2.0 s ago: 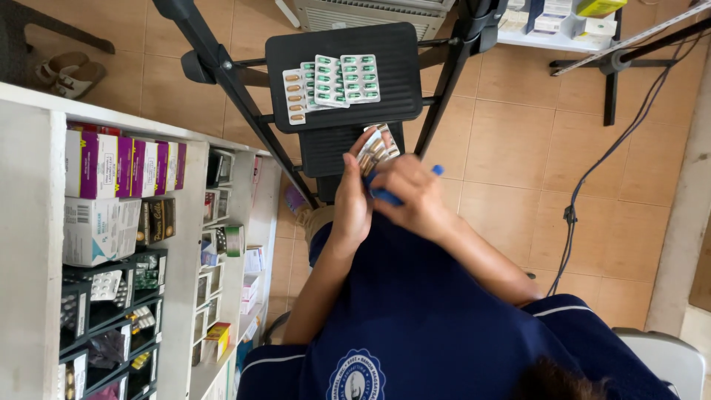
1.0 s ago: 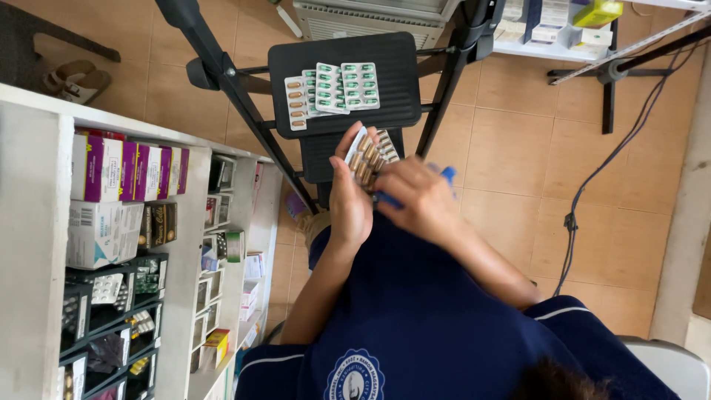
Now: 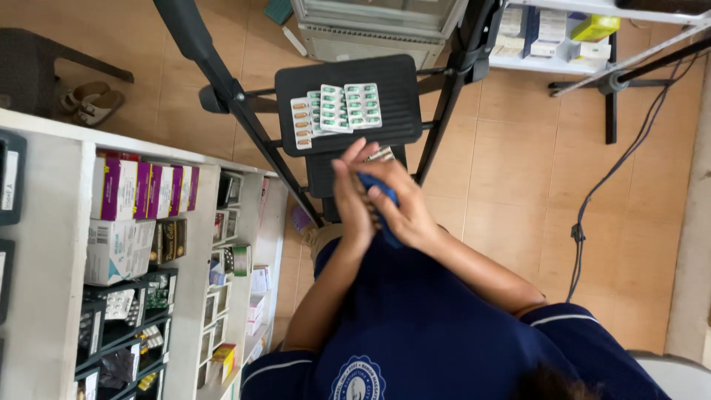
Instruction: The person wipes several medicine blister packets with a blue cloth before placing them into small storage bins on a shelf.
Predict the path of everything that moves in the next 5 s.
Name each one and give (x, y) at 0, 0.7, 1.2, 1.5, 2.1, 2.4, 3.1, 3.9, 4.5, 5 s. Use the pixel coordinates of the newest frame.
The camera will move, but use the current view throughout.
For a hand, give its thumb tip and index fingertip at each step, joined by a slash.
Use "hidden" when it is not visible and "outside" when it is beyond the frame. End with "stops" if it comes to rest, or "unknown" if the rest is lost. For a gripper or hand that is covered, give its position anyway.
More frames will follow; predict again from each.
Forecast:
blue cloth: (380, 193) (414, 179) (422, 214) (419, 216) (426, 212) (413, 202) (415, 171) (410, 190) (398, 201) (410, 184)
orange capsule blister pack: (368, 198) (376, 137) (389, 109) stops
orange capsule blister pack: (381, 156) (381, 156) (381, 156) (400, 146) (397, 152) (381, 130) (398, 179) (401, 198) (391, 160) (384, 171)
left hand: (343, 161)/(352, 138) (365, 163)/(363, 152) (384, 195)/(377, 188) (388, 192)/(381, 186) (392, 203)/(386, 181) (387, 179)/(383, 193) (364, 170)/(399, 169) (384, 181)/(407, 178) (366, 173)/(388, 148) (354, 169)/(378, 141)
right hand: (375, 201)/(379, 186) (399, 192)/(402, 179) (400, 188)/(403, 177) (398, 191)/(401, 181) (405, 194)/(407, 183) (396, 194)/(393, 181) (399, 178)/(397, 166) (394, 192)/(393, 183) (379, 204)/(382, 193) (400, 189)/(403, 172)

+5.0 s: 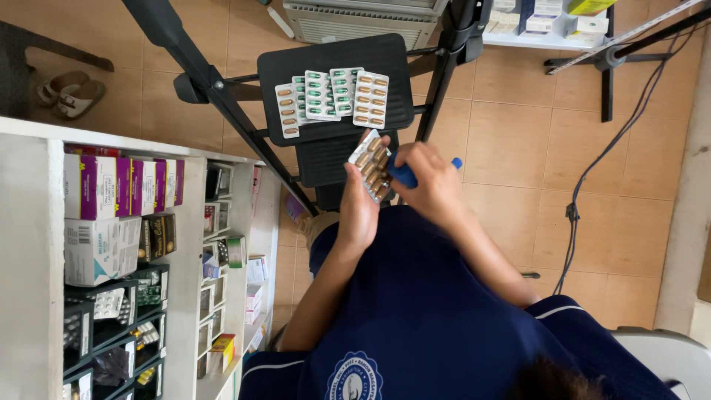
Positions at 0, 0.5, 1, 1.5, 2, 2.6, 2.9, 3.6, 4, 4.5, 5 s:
blue cloth: (403, 174) (408, 171) (393, 194) (415, 165) (400, 168) (394, 165) (421, 167) (413, 214) (421, 213) (429, 183) (433, 195)
orange capsule blister pack: (372, 164) (364, 164) (357, 163) (402, 204) (336, 148) (349, 127) (360, 114) stops
green capsule blister pack: (384, 139) (384, 139) (384, 139) (384, 139) (384, 139) (384, 139) (384, 139) (383, 168) (379, 184) (402, 181) (427, 195)
left hand: (344, 160)/(369, 130) (333, 157)/(358, 131) (323, 154)/(356, 133) (379, 167)/(405, 183) (324, 132)/(323, 127) (354, 123)/(343, 107) (372, 169)/(380, 162) (375, 190)/(371, 179) (378, 204)/(371, 183) (396, 188)/(398, 162) (406, 193)/(409, 155)
right hand: (393, 180)/(396, 162) (396, 176)/(403, 161) (379, 201)/(385, 189) (409, 162)/(409, 150) (387, 169)/(384, 152) (383, 166)/(377, 142) (405, 155)/(403, 137) (391, 195)/(390, 179) (400, 199)/(396, 191) (412, 187)/(417, 172) (417, 192)/(420, 181)

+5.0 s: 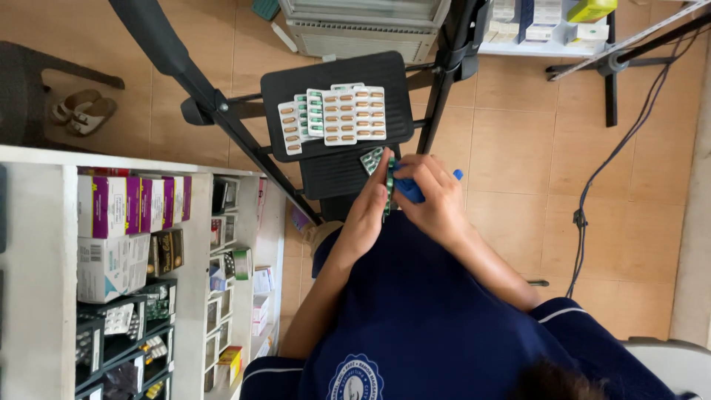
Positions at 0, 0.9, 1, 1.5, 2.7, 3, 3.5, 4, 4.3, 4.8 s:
blue cloth: (409, 188) (401, 199) (397, 197) (401, 194) (391, 205) (385, 208) (391, 212) (391, 193) (404, 179) (417, 173)
green capsule blister pack: (389, 183) (399, 187) (393, 177) (393, 178) (382, 171) (364, 172) (388, 182) (371, 158) (393, 152) (401, 137)
left hand: (383, 187)/(387, 150) (373, 173)/(394, 173) (359, 161)/(388, 162) (358, 171)/(389, 164) (343, 168)/(380, 141) (314, 180)/(353, 137) (380, 180)/(385, 152) (351, 151)/(342, 122) (385, 144)/(373, 117) (397, 147)/(382, 118)
right hand: (395, 186)/(395, 175) (382, 199)/(385, 191) (384, 203)/(389, 191) (384, 196)/(391, 183) (373, 203)/(377, 193) (367, 209)/(370, 201) (377, 214)/(387, 202) (376, 198)/(382, 168) (396, 182)/(394, 154) (413, 178)/(409, 155)

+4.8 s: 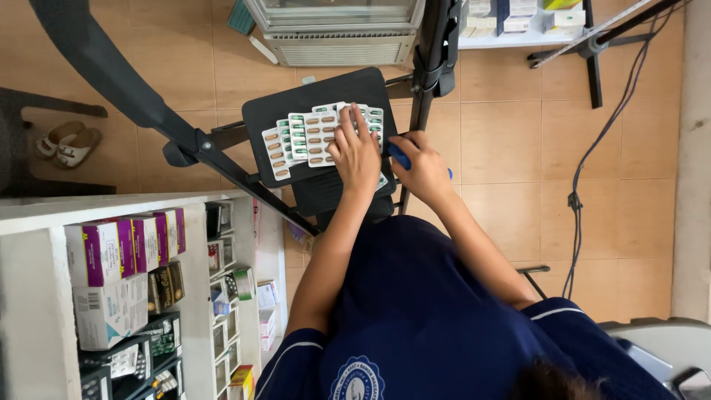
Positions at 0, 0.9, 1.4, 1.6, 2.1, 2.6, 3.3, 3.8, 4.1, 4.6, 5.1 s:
blue cloth: (399, 157) (396, 192) (405, 196) (402, 197) (397, 180) (398, 182) (396, 196) (401, 193) (386, 224) (407, 184) (383, 206)
green capsule blister pack: (372, 127) (350, 110) stops
green capsule blister pack: (381, 181) (361, 155) (363, 180) (365, 169) (374, 193) (370, 191) (368, 182) (372, 182) (368, 169) (366, 176) (351, 174)
left hand: (376, 132)/(355, 104) (357, 166)/(352, 157) (365, 179)/(364, 172) (376, 165)/(378, 154) (368, 176)/(385, 151) (351, 177)/(402, 179) (346, 184)/(369, 144) (350, 189)/(372, 146) (343, 184)/(358, 138) (333, 188)/(358, 137) (313, 187)/(340, 139)
right hand: (395, 163)/(388, 140) (372, 175)/(371, 163) (388, 188)/(381, 176) (385, 190)/(376, 176) (378, 174)/(372, 166) (385, 176)/(381, 165) (375, 184)/(377, 178) (378, 184)/(382, 179) (362, 216)/(364, 210) (390, 170)/(391, 171) (367, 203)/(368, 195)

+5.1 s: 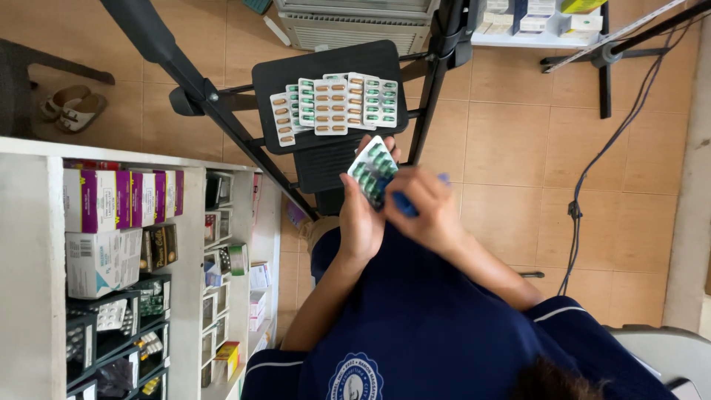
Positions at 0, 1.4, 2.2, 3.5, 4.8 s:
blue cloth: (402, 201) (380, 196) (404, 203) (418, 186) (399, 206)
green capsule blister pack: (373, 171) (340, 164) (331, 124) (329, 104) (329, 104)
green capsule blister pack: (372, 155) (372, 155) (372, 155) (378, 170) (382, 176)
left hand: (339, 176)/(367, 136) (339, 156)/(324, 144) (342, 136)/(319, 119) (381, 181)/(374, 166) (363, 178)/(386, 141)
right hand: (387, 197)/(389, 189) (351, 198)/(365, 177) (386, 200)/(384, 189) (399, 174)/(399, 165) (377, 197)/(385, 192)

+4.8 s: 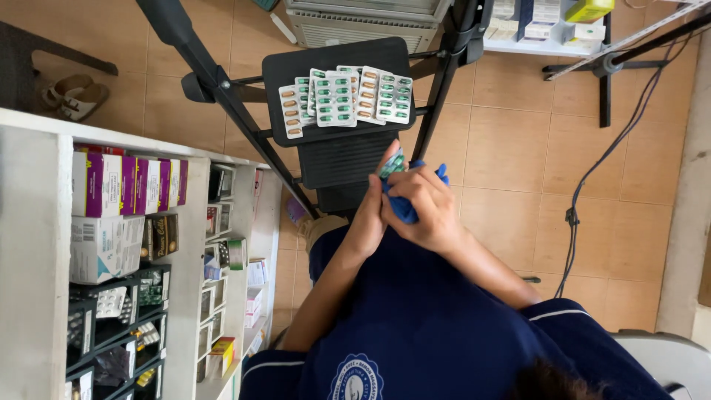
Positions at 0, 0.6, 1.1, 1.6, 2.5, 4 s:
blue cloth: (402, 204) (408, 198) (416, 180) (426, 207) (369, 220) (384, 185)
green capsule blister pack: (394, 98) (394, 98) (394, 98) (394, 98) (394, 98) (393, 124)
green capsule blister pack: (391, 169) (386, 168) (377, 176) (365, 175) (361, 185) (327, 140)
left hand: (368, 176)/(390, 143) (366, 178)/(382, 139) (346, 176)/(369, 139) (320, 168)/(358, 143) (351, 179)/(360, 168) (324, 135)/(317, 144)
right hand: (381, 195)/(389, 190) (385, 186)/(385, 180) (399, 170)/(401, 165) (406, 210)/(406, 203) (360, 228)/(363, 219) (384, 139)/(404, 113)

